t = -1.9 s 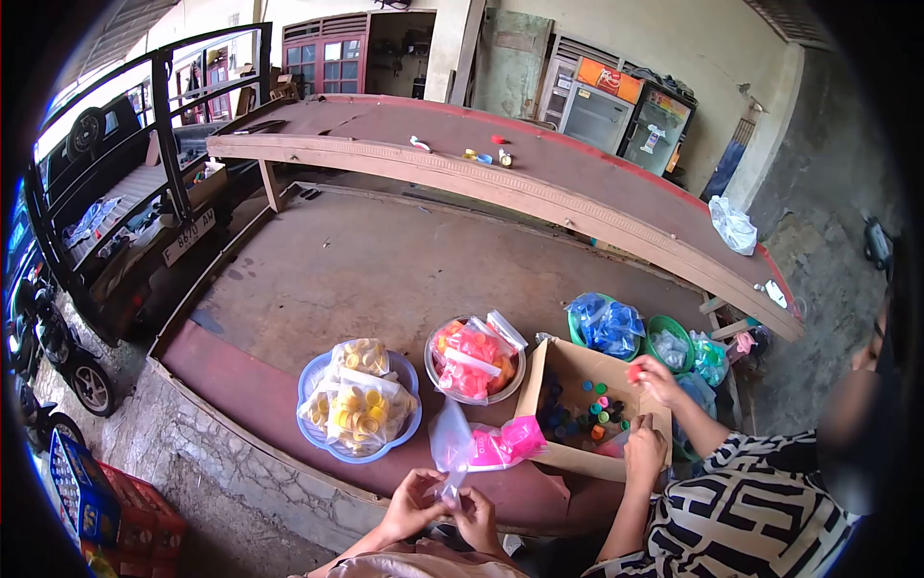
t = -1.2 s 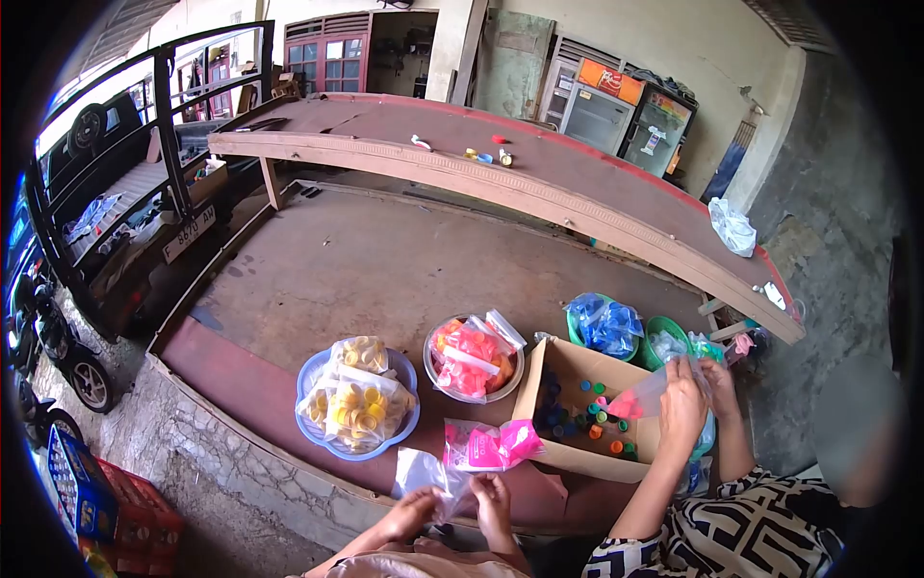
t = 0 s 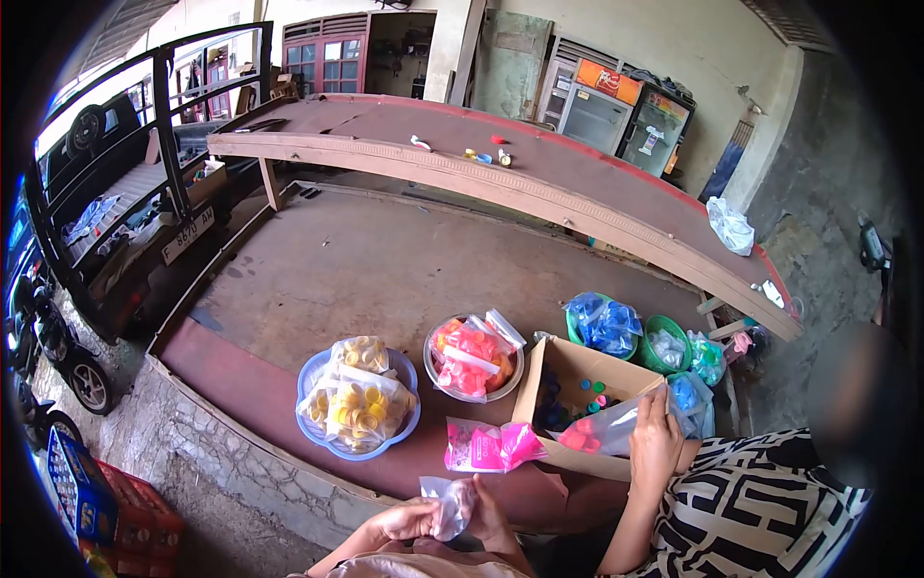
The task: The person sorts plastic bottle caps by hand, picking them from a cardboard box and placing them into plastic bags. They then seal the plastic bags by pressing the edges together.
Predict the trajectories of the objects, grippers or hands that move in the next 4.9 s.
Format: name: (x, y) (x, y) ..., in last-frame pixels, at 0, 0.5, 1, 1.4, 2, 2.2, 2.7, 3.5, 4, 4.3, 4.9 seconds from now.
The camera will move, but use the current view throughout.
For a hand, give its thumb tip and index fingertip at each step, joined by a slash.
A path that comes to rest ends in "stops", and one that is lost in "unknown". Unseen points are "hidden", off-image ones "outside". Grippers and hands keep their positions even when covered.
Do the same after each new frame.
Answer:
clear plastic zip bag: (448, 506) (448, 497) (444, 485) (433, 451) (438, 499) (442, 487) (436, 461) (451, 458) (451, 449) (469, 438) (477, 431)
pink pack of plastic bags: (492, 445) (492, 445) (492, 445) (492, 445) (492, 445) (492, 445) (491, 443) (509, 455) stops
left hand: (433, 497)/(444, 511) (431, 494)/(443, 482) (418, 496)/(418, 474) (430, 483)/(420, 460) (463, 524)/(467, 466) (447, 508)/(454, 455) (444, 480)/(441, 428) (457, 480)/(452, 423) (460, 472)/(454, 416) (476, 462)/(470, 405) (488, 452)/(475, 399)
right hand: (559, 454)/(554, 446) (468, 474)/(457, 471) (473, 465)/(477, 454) (452, 494)/(452, 482) (453, 509)/(458, 482) (468, 488)/(474, 475) (490, 460)/(509, 453) (571, 444)/(578, 434) (542, 408)/(539, 406) (544, 395)/(548, 386) (500, 421)/(502, 405)

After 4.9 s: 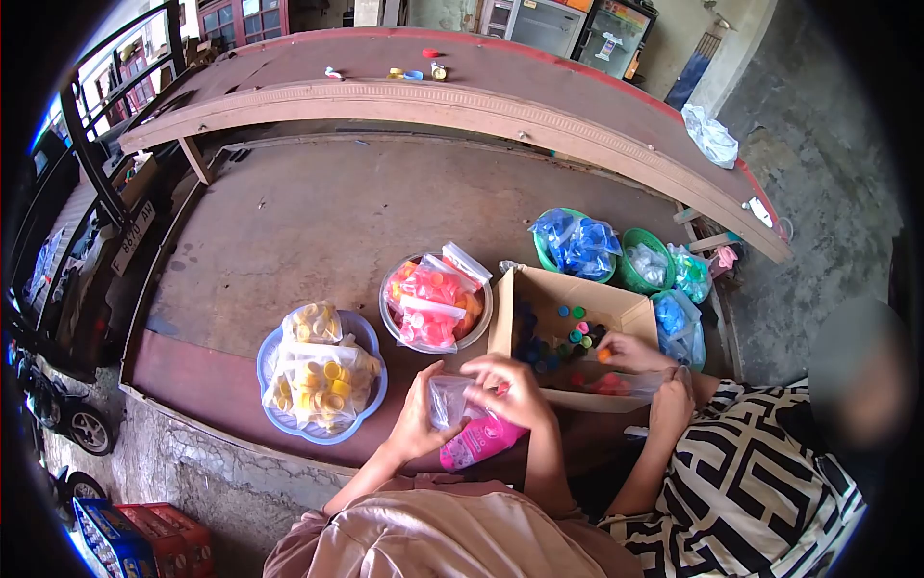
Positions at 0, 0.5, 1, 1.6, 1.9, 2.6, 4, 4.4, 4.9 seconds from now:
blue bottle cap: hidden hidden (480, 377) (437, 409) hidden hidden hidden hidden hidden
right hand: (472, 390)/(471, 371) (537, 340)/(546, 334) (489, 370)/(491, 362) (534, 330)/(535, 325) (526, 349)/(533, 345) (457, 410)/(457, 402) (521, 336)/(524, 328) (520, 330)/(530, 311) (510, 329)/(513, 317)

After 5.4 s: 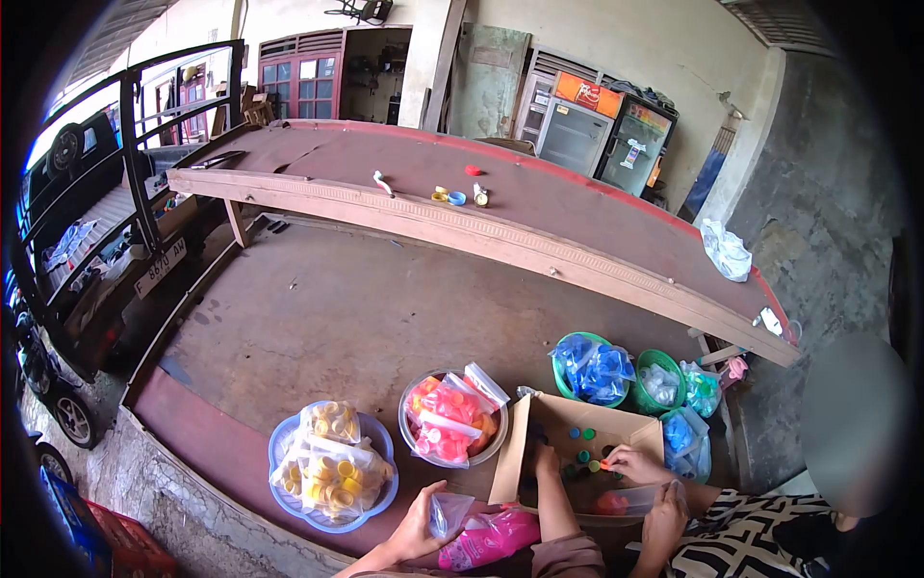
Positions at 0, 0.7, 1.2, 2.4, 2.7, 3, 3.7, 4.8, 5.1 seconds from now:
right hand: (531, 452)/(534, 449) (457, 524)/(454, 503) (540, 469)/(539, 462) (540, 450)/(538, 442) (549, 448)/(548, 438) (548, 436)/(548, 433) (530, 448)/(530, 440) (530, 421)/(541, 417) (554, 428)/(536, 439)

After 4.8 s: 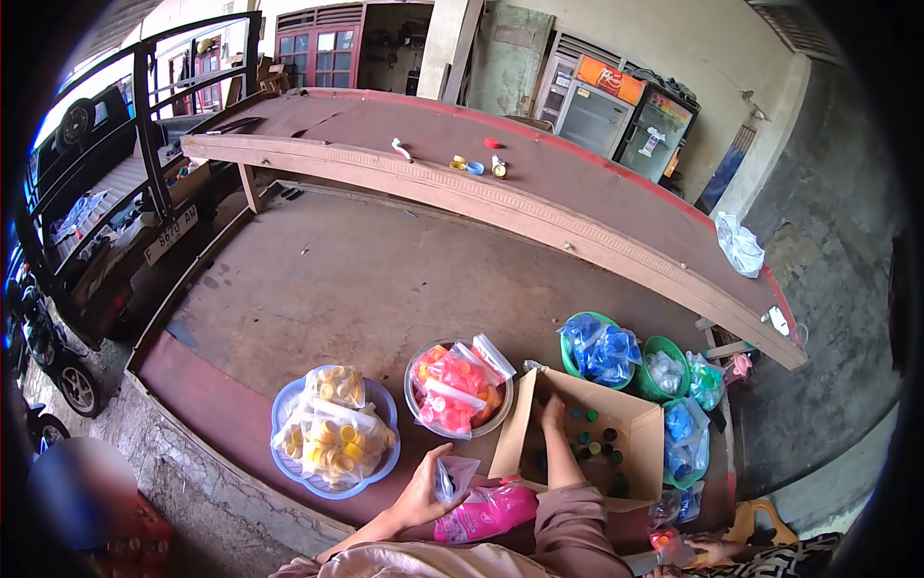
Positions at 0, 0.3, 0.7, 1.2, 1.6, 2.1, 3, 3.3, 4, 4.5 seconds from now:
clear plastic zip bag: (453, 478) (456, 483) (459, 480) (458, 473) (454, 478) (455, 481) (469, 506) (471, 509) (471, 505) (469, 488)
blue bottle cap: hidden (558, 407) (538, 424) (525, 434) (570, 431) (570, 434) (503, 452) (497, 453) (503, 470) hidden
yellow bottle cap: hidden (552, 411) (531, 430) (533, 425) (569, 423) (571, 427) (496, 451) (490, 455) (491, 483) (487, 468)
left hand: (466, 498)/(448, 445) (467, 502)/(451, 452) (470, 498)/(455, 446) (470, 491)/(450, 435) (466, 497)/(448, 444) (469, 499)/(452, 447) (482, 520)/(498, 473) (482, 523)/(498, 478) (476, 521)/(492, 472) (482, 505)/(471, 448)
right hand: (535, 397)/(545, 394) (559, 404)/(539, 415) (547, 432)/(527, 416) (533, 429)/(538, 416) (575, 420)/(573, 415) (578, 420)/(570, 420) (494, 461)/(501, 443) (491, 461)/(492, 448) (493, 472)/(482, 461) (494, 463)/(491, 459)

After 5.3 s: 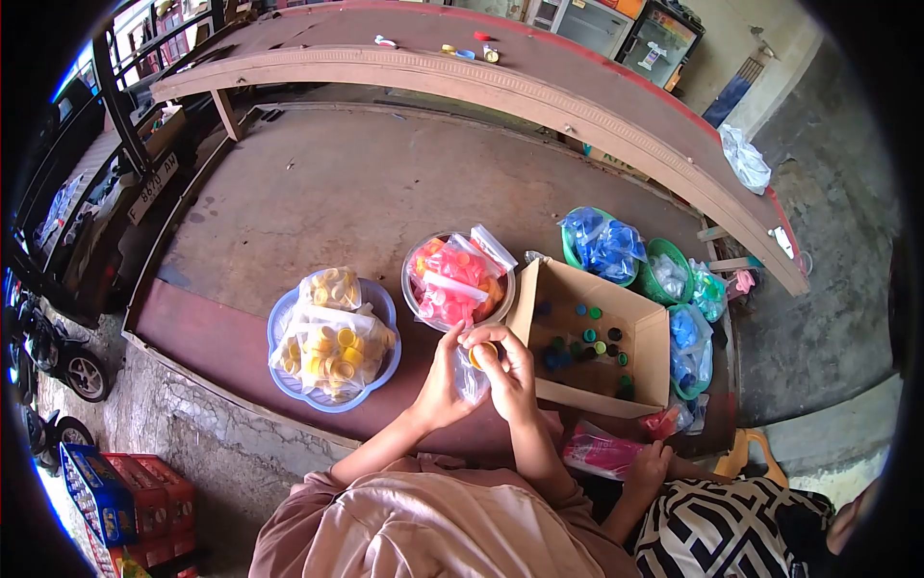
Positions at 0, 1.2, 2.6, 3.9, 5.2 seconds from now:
left hand: (489, 387)/(459, 323) (478, 393)/(467, 348) stops
right hand: (478, 345)/(470, 345) (558, 346)/(559, 337) (554, 339)/(554, 334) (541, 309)/(543, 308) (547, 310)/(545, 304)

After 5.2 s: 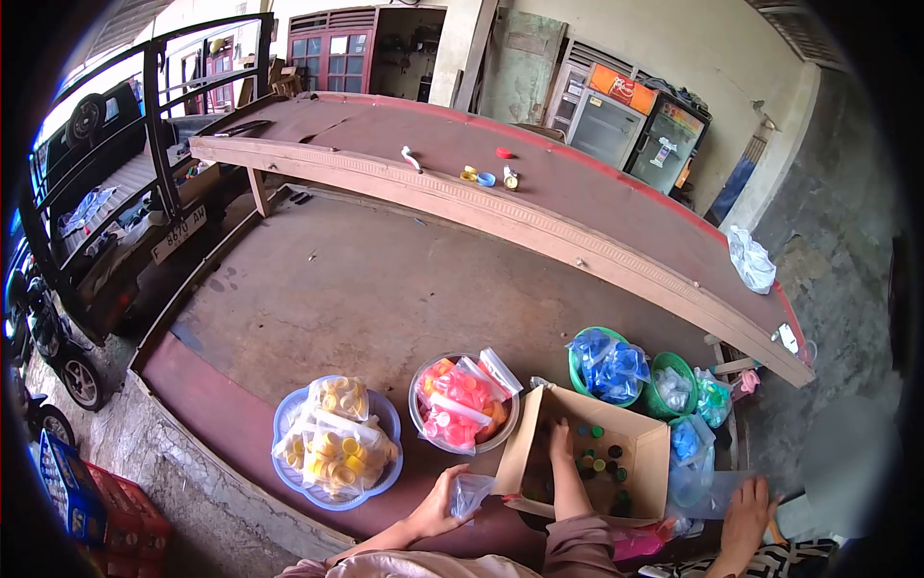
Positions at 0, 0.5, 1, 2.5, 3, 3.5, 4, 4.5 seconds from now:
clear plastic zip bag: (468, 494) (469, 498) (467, 503) (486, 527) (454, 505) (474, 505) (485, 500) (483, 504)
left hand: (478, 512)/(465, 467) (479, 515)/(466, 470) (478, 521)/(467, 473) outside (459, 550)/(442, 471) (476, 535)/(469, 468) (485, 528)/(483, 464) (482, 530)/(482, 472)
right hand: (549, 429)/(548, 423) (508, 468)/(518, 455) (474, 517)/(481, 497) (500, 538)/(499, 538) (461, 531)/(460, 530) (570, 472)/(577, 468) (557, 479)/(566, 470) (519, 487)/(522, 469)

